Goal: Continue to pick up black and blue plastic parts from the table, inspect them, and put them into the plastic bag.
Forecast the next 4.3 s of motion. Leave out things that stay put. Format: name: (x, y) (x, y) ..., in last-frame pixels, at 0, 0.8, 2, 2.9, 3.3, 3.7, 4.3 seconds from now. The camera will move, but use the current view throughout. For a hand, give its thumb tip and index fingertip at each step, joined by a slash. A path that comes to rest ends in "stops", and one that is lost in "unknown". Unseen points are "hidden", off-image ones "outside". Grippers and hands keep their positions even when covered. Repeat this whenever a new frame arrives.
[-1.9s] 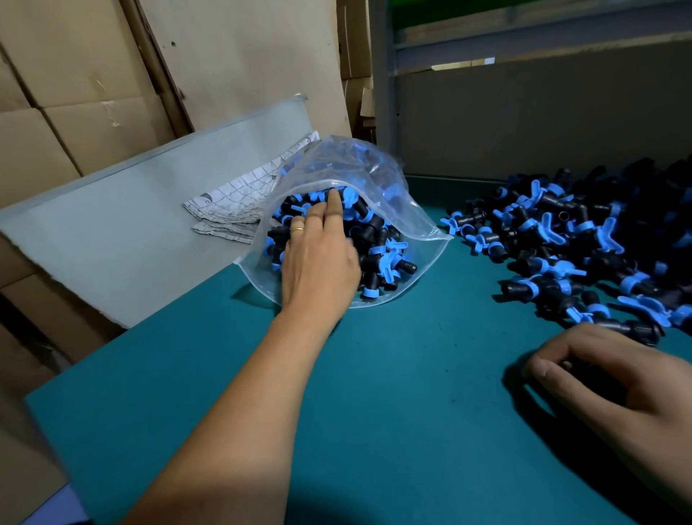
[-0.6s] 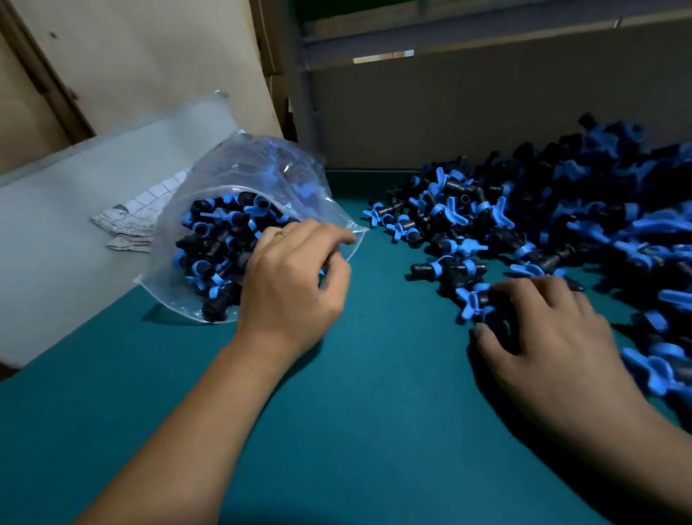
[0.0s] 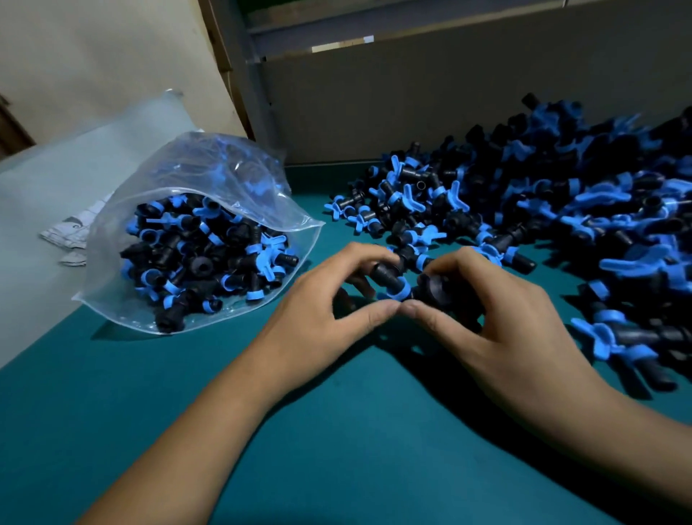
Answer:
black tee valve with blue handle: (416, 288) (394, 287) (369, 291) (158, 217) hidden hidden hidden
black tee valve with blue handle: hidden hidden (401, 260) (401, 260) (401, 260) (401, 260) (433, 288)
left hand: (393, 302)/(390, 263) (358, 290)/(355, 291) (341, 284)/(339, 283) (147, 225)/(147, 226) (193, 229)/(164, 202) (206, 229)/(215, 226) (407, 315)/(419, 293)
right hand: (403, 312)/(427, 296) (420, 288)/(422, 288) (414, 303)/(415, 280) (419, 305)/(422, 290) (415, 305)/(417, 290) (472, 277)/(498, 239) (421, 319)/(418, 270)

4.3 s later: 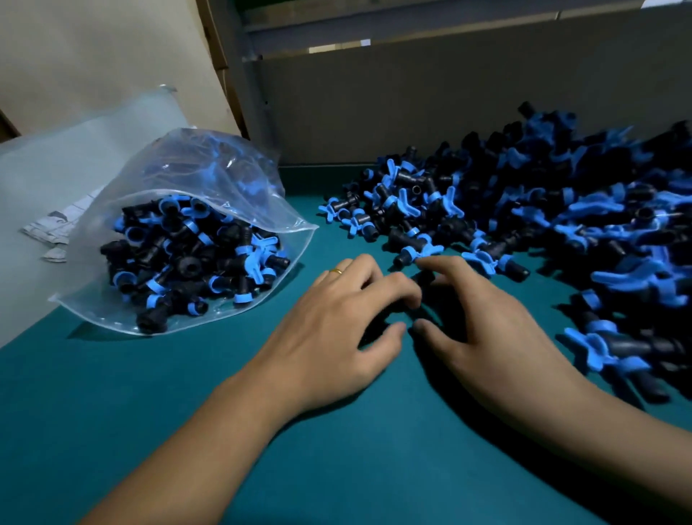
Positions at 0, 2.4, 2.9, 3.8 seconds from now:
black tee valve with blue handle: (428, 294) hidden (201, 221) (216, 234)

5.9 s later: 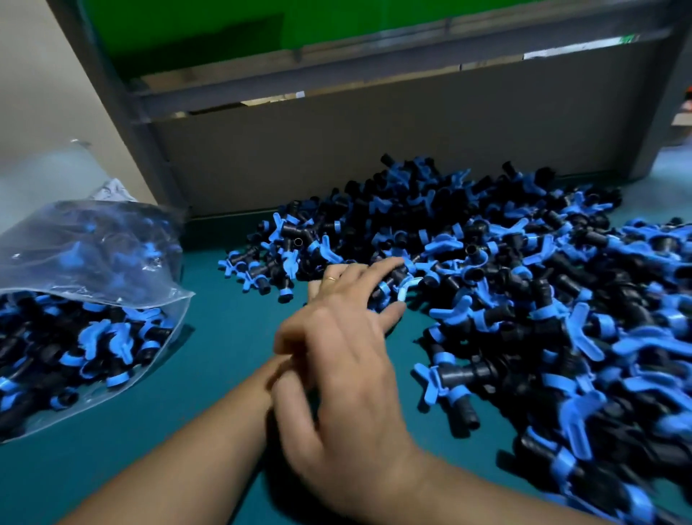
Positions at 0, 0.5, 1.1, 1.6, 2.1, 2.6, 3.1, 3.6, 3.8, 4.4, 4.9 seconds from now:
black tee valve with blue handle: (281, 317) (262, 352) (230, 366) (222, 351) (228, 361) (187, 364) (108, 377) outside outside hidden hidden
black tee valve with blue handle: (318, 329) (255, 371) (235, 385) (207, 412) stops

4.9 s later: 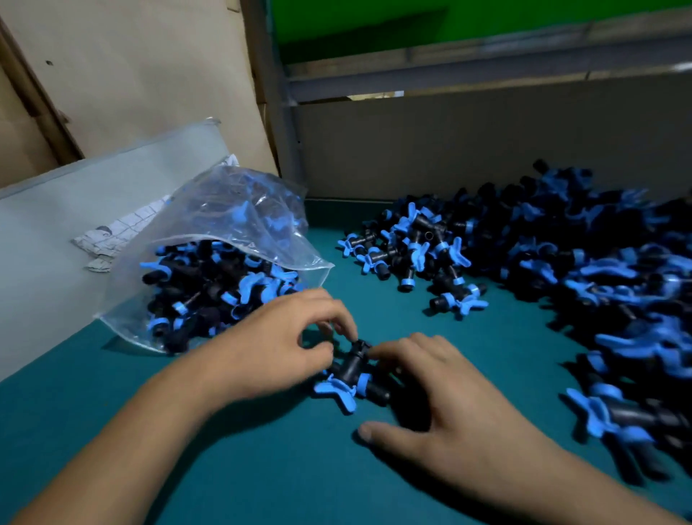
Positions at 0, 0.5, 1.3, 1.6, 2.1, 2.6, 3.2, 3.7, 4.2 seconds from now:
black tee valve with blue handle: (349, 377) (381, 363) (388, 329) (392, 341) (392, 333) (384, 341) (189, 256) (205, 267) (237, 264)
left hand: (327, 348)/(353, 340) (379, 355)/(388, 323) (364, 340)/(356, 327) (362, 359)/(358, 333) (358, 346)/(352, 330) (354, 334)/(346, 331) (198, 258)/(197, 252) (185, 264)/(167, 268) (223, 265)/(205, 254)
right hand: (363, 427)/(369, 367) (385, 381)/(403, 362) (426, 337)/(426, 331) (426, 353)/(430, 334) (425, 339)/(426, 330) (418, 329)/(431, 366) (386, 364)/(392, 351) (388, 370)/(392, 353) (388, 379)/(388, 358)

